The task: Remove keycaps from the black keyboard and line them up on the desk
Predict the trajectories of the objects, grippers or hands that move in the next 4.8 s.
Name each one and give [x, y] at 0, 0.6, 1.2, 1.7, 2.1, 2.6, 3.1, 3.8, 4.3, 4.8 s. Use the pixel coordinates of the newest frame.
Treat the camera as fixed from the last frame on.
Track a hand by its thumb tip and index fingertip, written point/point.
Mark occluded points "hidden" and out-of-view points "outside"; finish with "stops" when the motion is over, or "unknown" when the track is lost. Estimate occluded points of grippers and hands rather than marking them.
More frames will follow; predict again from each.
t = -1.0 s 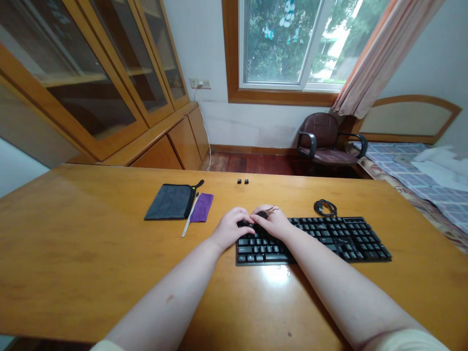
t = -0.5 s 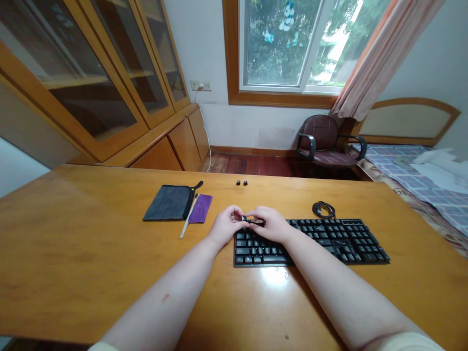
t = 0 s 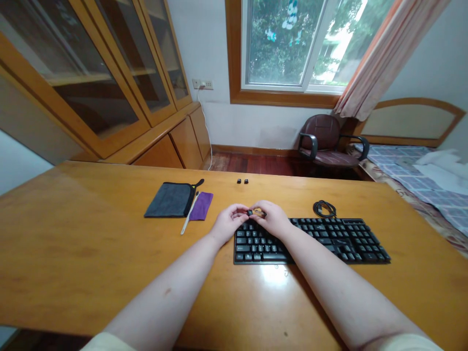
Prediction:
wire keycap puller with black handle: [257, 214] [263, 171] [253, 176] stops
black keycap: [249, 213] [255, 177] [250, 182] stops
left hand: [247, 217]/[246, 211] [236, 184]/[236, 182] [248, 187]/[245, 175] [249, 189]/[247, 178] [248, 189]/[247, 179] [249, 190]/[248, 180] [249, 190]/[248, 180] [248, 190]/[247, 179] [239, 186]/[240, 178] [239, 187]/[240, 179]
right hand: [252, 217]/[250, 211] [254, 181]/[256, 178] [251, 182]/[251, 180] stops

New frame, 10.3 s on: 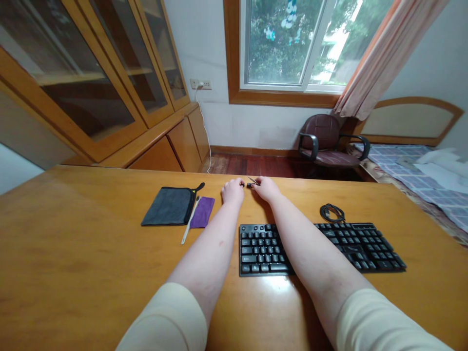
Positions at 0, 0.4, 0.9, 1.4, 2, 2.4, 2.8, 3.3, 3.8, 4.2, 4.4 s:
wire keycap puller with black handle: [255, 181] [255, 181] [255, 181] [255, 181] [256, 180] [256, 181] [255, 182] [255, 182] [267, 173] [279, 176] [277, 205]
left hand: [241, 186]/[243, 184] [240, 186]/[242, 184] [240, 186]/[242, 184] [239, 186]/[241, 184] [238, 186]/[240, 183] [238, 187]/[239, 182] [239, 187]/[240, 181] [239, 186]/[240, 181] [233, 181]/[233, 178] [222, 177]/[227, 176] [230, 189]/[233, 189]
right hand: [252, 185]/[253, 184] [252, 185]/[253, 184] [252, 184]/[253, 183] [252, 184]/[253, 184] [252, 184]/[254, 183] [253, 185]/[254, 184] [253, 187]/[254, 184] [254, 187]/[254, 185] [261, 169]/[260, 173] [282, 160]/[272, 174] [272, 199]/[272, 205]

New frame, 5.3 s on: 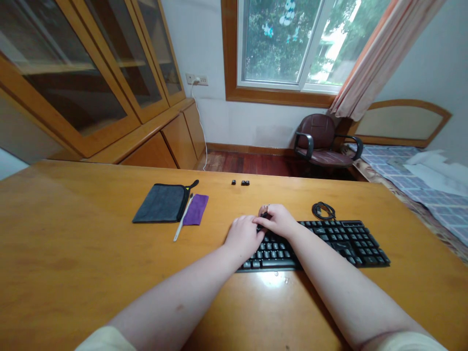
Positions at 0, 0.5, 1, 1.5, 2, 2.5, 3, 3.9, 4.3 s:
wire keycap puller with black handle: [265, 214] [280, 205] [276, 201] [274, 202] [270, 207] [263, 211] [263, 213] [261, 179] [257, 179]
black keycap: hidden [264, 219] [259, 215] [260, 217] [259, 218] [255, 208] [256, 210] [256, 180] [253, 182]
left hand: [264, 228]/[261, 224] [264, 228]/[262, 221] [261, 221]/[260, 215] [261, 222]/[262, 213] [263, 223]/[265, 219] [255, 212]/[250, 208] [257, 214]/[254, 213] [253, 214]/[256, 214] [253, 213]/[256, 214]
right hand: [255, 219]/[260, 222] [267, 204]/[270, 213] [266, 199]/[267, 207] [265, 199]/[266, 206] [260, 206]/[261, 214] [256, 216]/[251, 206] [259, 214]/[252, 208] [256, 182]/[255, 179] [254, 184]/[253, 183]

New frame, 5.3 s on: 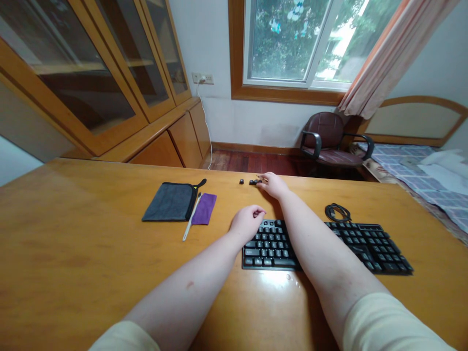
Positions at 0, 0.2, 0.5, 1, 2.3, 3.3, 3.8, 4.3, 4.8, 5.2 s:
wire keycap puller with black handle: [262, 178] [262, 179] [262, 179] [263, 180] [295, 205] [286, 212] [286, 213] [296, 203] [291, 205] [288, 207]
black keycap: hidden hidden hidden hidden [277, 223] [277, 223] [275, 223] [276, 211] [269, 214] [267, 213]
left hand: [263, 214]/[265, 215] [263, 214]/[266, 215] [263, 214]/[265, 215] [263, 214]/[265, 215] [263, 215]/[265, 216] [265, 216]/[267, 217] [268, 220]/[269, 220] stops
right hand: [257, 184]/[259, 178] [258, 185]/[259, 180] [260, 185]/[261, 182] [259, 185]/[260, 182] [284, 202]/[286, 210] [273, 216]/[278, 220] [276, 216]/[284, 223] [282, 201]/[289, 214] [279, 204]/[274, 211] [275, 209]/[272, 211]

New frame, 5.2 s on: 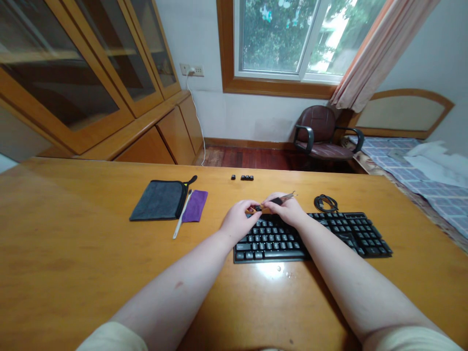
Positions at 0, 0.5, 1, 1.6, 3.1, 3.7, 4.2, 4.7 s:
wire keycap puller with black handle: [278, 201] [275, 205] [277, 204] [276, 204] [268, 162] [264, 174] stops
black keycap: [257, 208] [254, 209] [255, 205] [257, 205] [257, 166] [257, 179] stops
left hand: [259, 213]/[260, 207] [259, 212]/[261, 206] [259, 210]/[259, 204] [260, 211]/[259, 205] [254, 204]/[255, 206] stops
right hand: [265, 204]/[263, 206] [262, 211]/[259, 211] [263, 207]/[260, 208] [263, 207]/[261, 208] [260, 169]/[262, 166] [260, 182]/[260, 179] stops

